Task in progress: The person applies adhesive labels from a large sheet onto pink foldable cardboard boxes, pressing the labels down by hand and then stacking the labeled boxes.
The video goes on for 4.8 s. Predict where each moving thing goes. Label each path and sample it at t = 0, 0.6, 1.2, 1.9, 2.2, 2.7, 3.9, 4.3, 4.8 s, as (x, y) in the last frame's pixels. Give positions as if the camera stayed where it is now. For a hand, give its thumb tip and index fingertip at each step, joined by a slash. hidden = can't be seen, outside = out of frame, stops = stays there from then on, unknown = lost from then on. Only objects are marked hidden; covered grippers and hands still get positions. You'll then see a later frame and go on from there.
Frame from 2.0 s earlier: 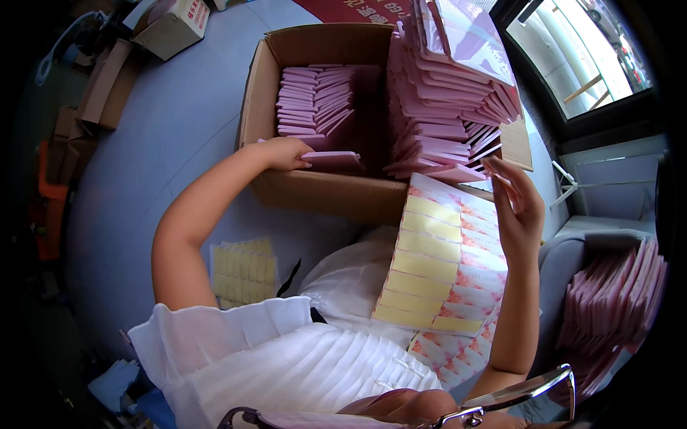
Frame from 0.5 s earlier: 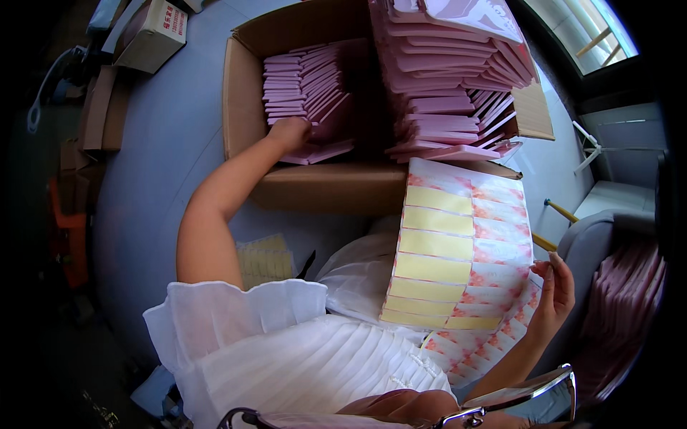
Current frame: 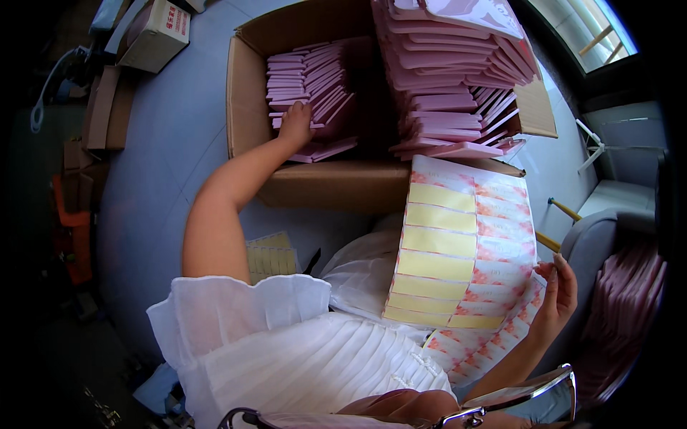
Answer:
stack of pink foldable boxes: (299, 107) (300, 102) (459, 314) (550, 304) (557, 293) (565, 320) stops
partly used floral label sheet: (465, 242) (466, 247) (539, 281) (539, 281) (459, 251) (498, 277) (468, 317) (478, 266) (439, 221)
floral adhesive label: hidden hidden hidden hidden hidden (549, 252) (533, 324) (584, 284) (542, 350)
floral adhesive label: (481, 308) (481, 307) (485, 306) (489, 305) (489, 305) (488, 323) hidden (471, 333) (462, 316)
left hand: (312, 132)/(309, 108) (298, 123)/(297, 107) (368, 396)/(513, 391) (564, 259)/(580, 247) (390, 211)/(381, 195) (478, 234)/(478, 208) (503, 340)/(517, 337) (461, 267)/(455, 235) (490, 374)/(528, 314)
right hand: (553, 273)/(558, 256) (557, 281)/(562, 262) (480, 352)/(602, 306) (552, 357)/(552, 345) (565, 343)/(568, 335) (540, 376)/(579, 385) (539, 351)/(611, 343) (598, 340)/(612, 303) (510, 339)/(563, 384)

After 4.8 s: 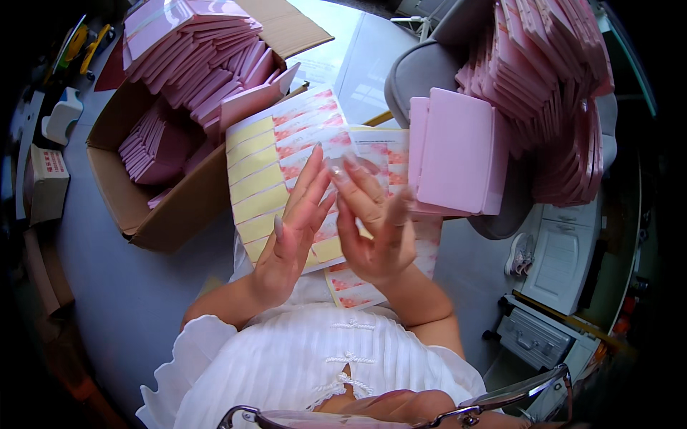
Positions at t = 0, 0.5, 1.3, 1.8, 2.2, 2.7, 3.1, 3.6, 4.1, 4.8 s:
floral adhesive label: (360, 172) (446, 207) (451, 145) (447, 144) (445, 143) (439, 139) (447, 144) (454, 157) stops
floral adhesive label: (345, 228) (326, 221) (326, 221) (326, 221) (326, 221) (326, 221) (326, 221) (326, 221) (328, 217) (331, 210)
left hand: (275, 226)/(328, 161) (353, 218)/(422, 200) (415, 220)/(416, 165) (421, 225)/(418, 186) (422, 225)/(419, 187) (421, 218)/(423, 180) (421, 218)/(428, 176) (422, 216)/(430, 170) (361, 196)/(363, 161) (216, 203)/(197, 188)
right hand: (342, 197)/(416, 172) (439, 225)/(487, 172) (455, 152)/(512, 132) (453, 154)/(509, 135) (449, 154)/(506, 132) (440, 151)/(494, 120) (438, 155)/(504, 130) (481, 156)/(524, 148) (491, 172)/(520, 156) (353, 191)/(382, 148)

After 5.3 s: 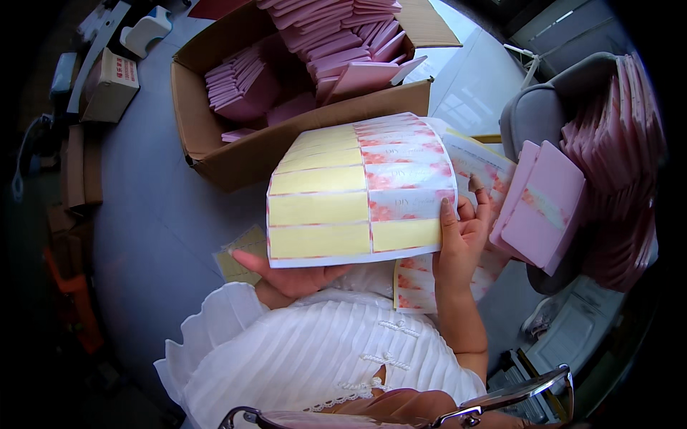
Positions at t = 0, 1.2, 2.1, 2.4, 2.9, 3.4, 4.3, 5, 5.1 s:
partly used floral label sheet: (363, 188) (371, 196) (395, 184) (417, 169) stops
floral adhesive label: (410, 205) (440, 206) (534, 204) (550, 248) (522, 258) (574, 266) (562, 237) stops
left hand: (231, 249)/(317, 204) (418, 228)/(427, 214) (372, 231)/(398, 223) (435, 283)/(453, 286) (516, 258)/(525, 239) (527, 274)/(548, 233) (526, 273)/(544, 224) unknown
right hand: (446, 202)/(472, 177) (428, 230)/(505, 193) (568, 227)/(579, 212) (526, 267)/(590, 294) (534, 276)/(587, 301) (576, 265)/(599, 272) (559, 235)/(590, 245) stops

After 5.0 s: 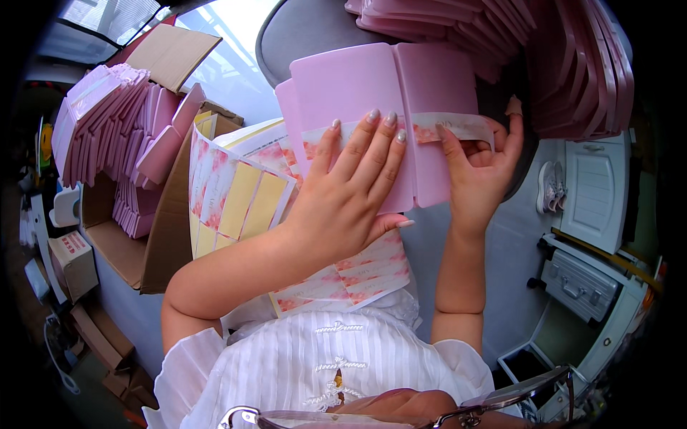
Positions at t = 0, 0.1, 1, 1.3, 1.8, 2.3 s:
right hand: (443, 132)/(508, 103) (442, 132)/(509, 103) (431, 130)/(515, 100) (427, 120)/(522, 104) (475, 109)/(511, 97) (451, 157)/(506, 111)

